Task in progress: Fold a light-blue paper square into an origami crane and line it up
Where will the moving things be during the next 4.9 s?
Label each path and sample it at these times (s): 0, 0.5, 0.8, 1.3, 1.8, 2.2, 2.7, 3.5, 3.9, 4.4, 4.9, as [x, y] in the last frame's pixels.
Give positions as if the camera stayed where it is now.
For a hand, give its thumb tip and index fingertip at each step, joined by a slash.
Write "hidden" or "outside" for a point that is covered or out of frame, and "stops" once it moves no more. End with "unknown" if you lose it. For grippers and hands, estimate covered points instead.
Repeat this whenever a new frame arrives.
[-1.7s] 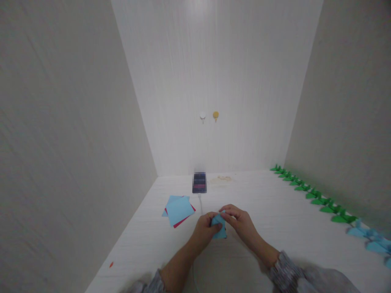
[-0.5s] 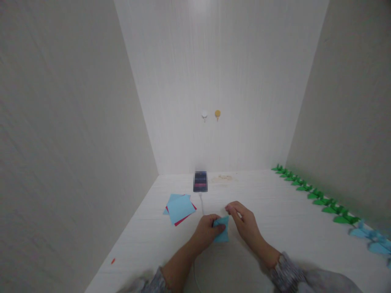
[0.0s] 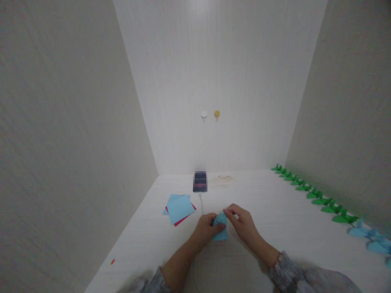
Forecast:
left hand: [224, 226]/[222, 226] [223, 223]/[219, 222] [225, 226]/[222, 221] [227, 235]/[226, 228] [219, 215]/[229, 223] [223, 221]/[229, 224] [226, 226]/[226, 226] [223, 223]/[222, 225] [224, 226]/[225, 227] [225, 230]/[226, 228] [226, 231]/[225, 229]
right hand: [226, 210]/[227, 219] [222, 215]/[224, 220] [226, 210]/[227, 221] [222, 222]/[221, 221] [225, 218]/[224, 219] [226, 217]/[226, 218] [224, 218]/[222, 216] [222, 220]/[222, 220] [225, 219]/[222, 219] [228, 221]/[223, 223] [231, 219]/[224, 221]

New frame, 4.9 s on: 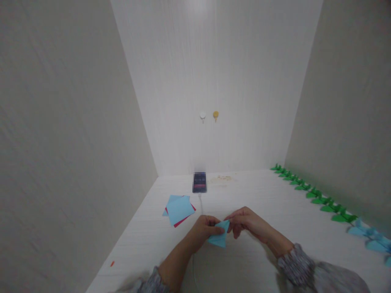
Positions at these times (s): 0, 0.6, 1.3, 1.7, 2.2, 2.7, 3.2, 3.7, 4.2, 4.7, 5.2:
folded light-blue origami paper: [220, 234] [220, 236] [220, 237] [220, 236] [220, 239] [219, 237] [219, 239] [218, 235] [222, 228] [224, 228] [224, 221]
left hand: [225, 231]/[225, 230] [225, 231]/[224, 229] [225, 233]/[224, 232] [224, 233]/[222, 231] [224, 237]/[223, 234] [223, 236]/[222, 234] [224, 238]/[224, 235] [224, 236]/[222, 222] [223, 227]/[221, 221] [223, 225]/[223, 226] [222, 224]/[220, 220]
right hand: [231, 220]/[224, 222] [224, 222]/[226, 228] [227, 220]/[230, 234] [230, 212]/[231, 222] [228, 224]/[231, 234] [231, 220]/[230, 226] [227, 226]/[231, 235] [226, 221]/[228, 229] [223, 219]/[226, 223] [224, 218]/[224, 223] [228, 212]/[226, 217]

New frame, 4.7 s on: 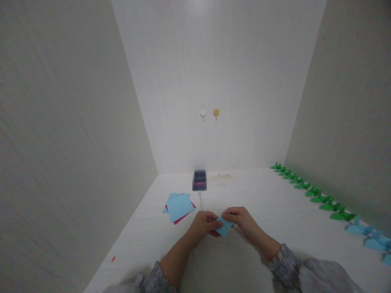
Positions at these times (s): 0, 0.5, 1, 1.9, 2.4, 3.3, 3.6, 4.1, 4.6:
folded light-blue origami paper: [223, 225] [223, 218] [222, 218] [223, 216] [223, 215] [218, 212] [220, 213] [219, 220] [218, 222]
left hand: [222, 222]/[222, 224] [221, 222]/[220, 217] [215, 213]/[218, 219] [218, 216]/[218, 211] [214, 212]/[216, 210] [216, 212]/[213, 208] [219, 215]/[218, 213] [221, 218]/[218, 218] [221, 218]/[219, 219]
right hand: [223, 215]/[223, 220] [227, 210]/[226, 214] [226, 210]/[224, 209] [228, 208]/[225, 207] [228, 208]/[226, 206] [224, 207]/[222, 211] [220, 211]/[221, 217] [226, 205]/[228, 218] [226, 205]/[228, 220]

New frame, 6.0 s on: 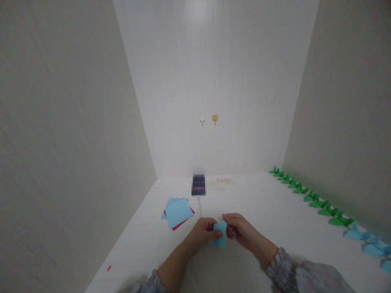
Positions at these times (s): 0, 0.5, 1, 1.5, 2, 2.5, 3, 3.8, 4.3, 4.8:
folded light-blue origami paper: [219, 234] [221, 231] [221, 231] [218, 231] [218, 228] [217, 226] [215, 226] [217, 227] [213, 219] [211, 216]
right hand: [224, 214]/[229, 226] [224, 211]/[231, 224] [223, 212]/[228, 225] [226, 221]/[215, 214] [222, 220]/[217, 220] [223, 217]/[221, 222] [222, 217]/[216, 206] [219, 223]/[217, 227] [219, 223]/[218, 227] [220, 216]/[216, 218]

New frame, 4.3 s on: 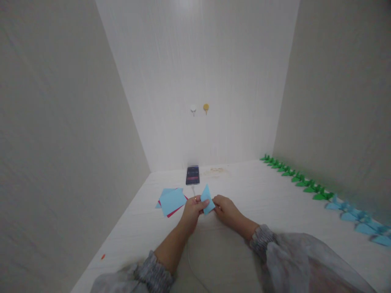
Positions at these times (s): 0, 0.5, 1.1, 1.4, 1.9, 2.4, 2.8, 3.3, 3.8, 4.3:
left hand: [210, 201]/[211, 203] [207, 198]/[209, 197] [205, 197]/[202, 195] [209, 201]/[206, 194] [202, 196]/[201, 194] [206, 199]/[204, 197] [204, 198]/[200, 192] [205, 199]/[198, 192] [207, 201]/[205, 199] [206, 199]/[209, 201]
right hand: [213, 205]/[212, 209] [214, 197]/[209, 200] [213, 198]/[212, 201] [212, 202]/[209, 203] [210, 205]/[207, 197] [210, 205]/[207, 198] [213, 202]/[206, 194] [213, 210]/[205, 205] [215, 207]/[207, 201] [212, 202]/[211, 205]

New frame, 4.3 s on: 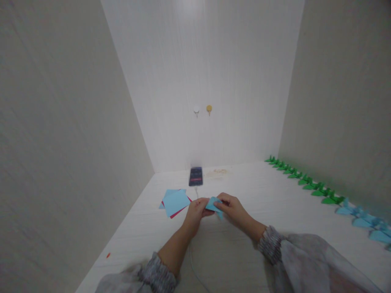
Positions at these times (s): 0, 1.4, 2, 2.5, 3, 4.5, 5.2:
folded light-blue origami paper: [214, 206] [216, 207] [217, 214] [215, 204] [213, 205] [207, 202] [211, 209]
left hand: [210, 200]/[213, 202] [215, 208]/[216, 203] [218, 217]/[219, 208] [215, 204]/[215, 198] [213, 201]/[211, 195] [208, 199]/[204, 191] [211, 205]/[208, 205]
right hand: [216, 203]/[215, 206] [217, 203]/[215, 203] [219, 200]/[216, 203] [219, 199]/[216, 193] [219, 199]/[216, 200] [217, 198]/[214, 204] [217, 200]/[215, 200]

